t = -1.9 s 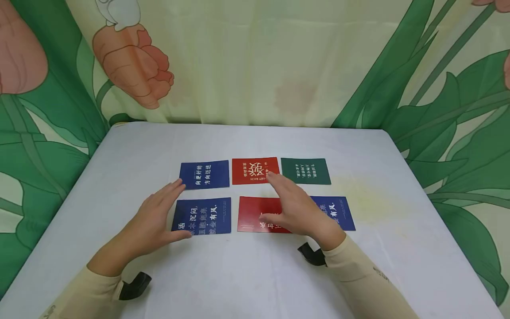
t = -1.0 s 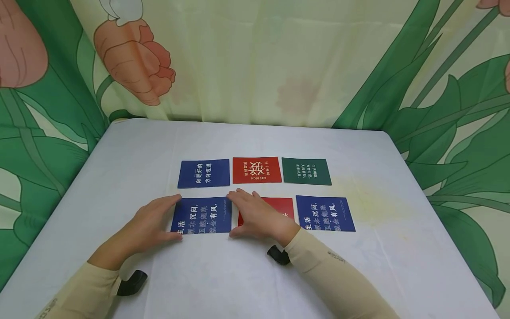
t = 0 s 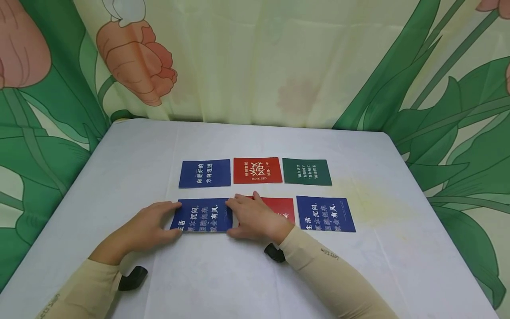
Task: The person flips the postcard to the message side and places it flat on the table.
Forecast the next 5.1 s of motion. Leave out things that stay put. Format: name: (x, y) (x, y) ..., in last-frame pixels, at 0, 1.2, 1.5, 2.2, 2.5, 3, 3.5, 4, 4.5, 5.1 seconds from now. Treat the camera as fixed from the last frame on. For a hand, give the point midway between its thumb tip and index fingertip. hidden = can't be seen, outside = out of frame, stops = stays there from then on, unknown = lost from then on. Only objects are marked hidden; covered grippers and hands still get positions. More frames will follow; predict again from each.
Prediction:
blue postcard with white back: (203, 215) (203, 209) (204, 206) (201, 202) (198, 201) (197, 202) (199, 212) (199, 214) stops
left hand: (184, 221) (175, 216) (173, 217) (173, 208) (170, 205) (168, 205) (174, 213) (173, 217) stops
right hand: (229, 219) (230, 206) (230, 205) (232, 195) (227, 196) (225, 199) (226, 207) (226, 209) stops

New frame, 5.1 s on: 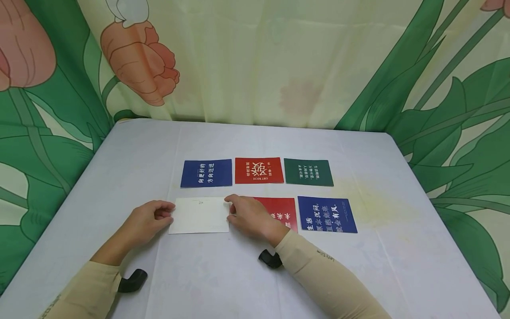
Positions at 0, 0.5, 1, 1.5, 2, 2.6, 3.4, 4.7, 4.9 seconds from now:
left hand: (174, 217) (182, 211) (210, 207) (239, 218) (245, 222) (247, 221) (245, 224) (242, 218) (240, 219)
right hand: (228, 211) (234, 204) (261, 207) (282, 209) (288, 212) (287, 217) (285, 221) (288, 216) (288, 212)

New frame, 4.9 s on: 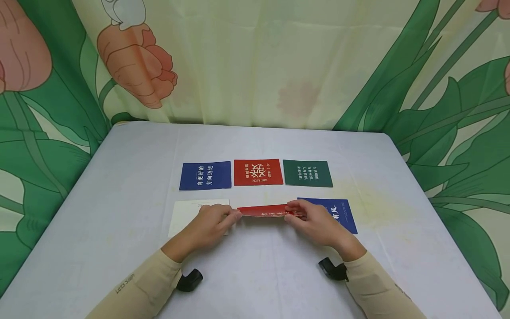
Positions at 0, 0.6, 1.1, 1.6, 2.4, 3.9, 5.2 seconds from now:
left hand: (240, 221) (239, 213) (240, 210) (237, 209) (238, 213) (239, 217) (238, 218)
right hand: (288, 213) (296, 204) (295, 202) (292, 206) (291, 209) (289, 214) (289, 215)

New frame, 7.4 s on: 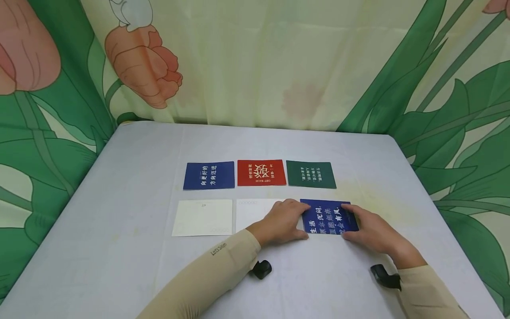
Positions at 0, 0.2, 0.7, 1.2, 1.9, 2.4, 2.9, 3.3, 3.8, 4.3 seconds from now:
left hand: (313, 222) (312, 222) (312, 220) (311, 216) (310, 211) (308, 205) (305, 204) (304, 208) stops
right hand: (344, 222) (343, 221) (342, 224) (342, 222) (352, 211) (357, 209) (359, 206) (355, 210) stops

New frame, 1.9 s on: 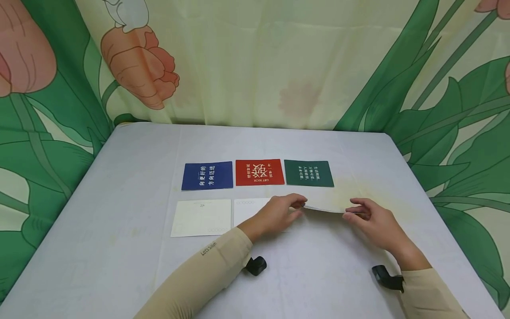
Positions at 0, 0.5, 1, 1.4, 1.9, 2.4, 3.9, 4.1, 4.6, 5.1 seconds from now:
left hand: (309, 209) (307, 203) (303, 203) (302, 207) (301, 207) (300, 208) (299, 209) (299, 210) (298, 209) (293, 201)

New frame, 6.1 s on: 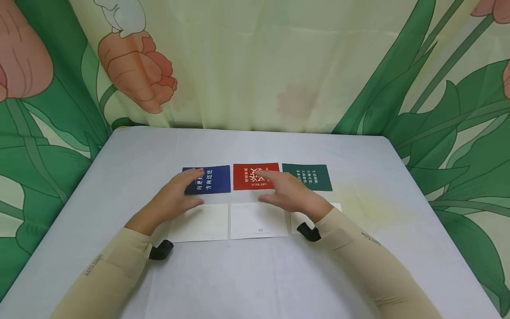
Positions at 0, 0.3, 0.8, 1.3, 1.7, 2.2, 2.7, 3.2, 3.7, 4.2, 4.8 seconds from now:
blue postcard with two text lines: (206, 179) (206, 179) (204, 180) (204, 181) (204, 183) (204, 184) (203, 182) (203, 178) (201, 175) (200, 169) (199, 167)
left hand: (205, 187) (192, 188) (190, 186) (189, 186) (190, 188) (190, 188) (190, 187) (186, 184) (182, 174) (175, 163) (178, 165)
right hand: (259, 186) (241, 183) (224, 182) (225, 184) (225, 181) (225, 186) (223, 186) (224, 181) (227, 173) (228, 161) (226, 164)

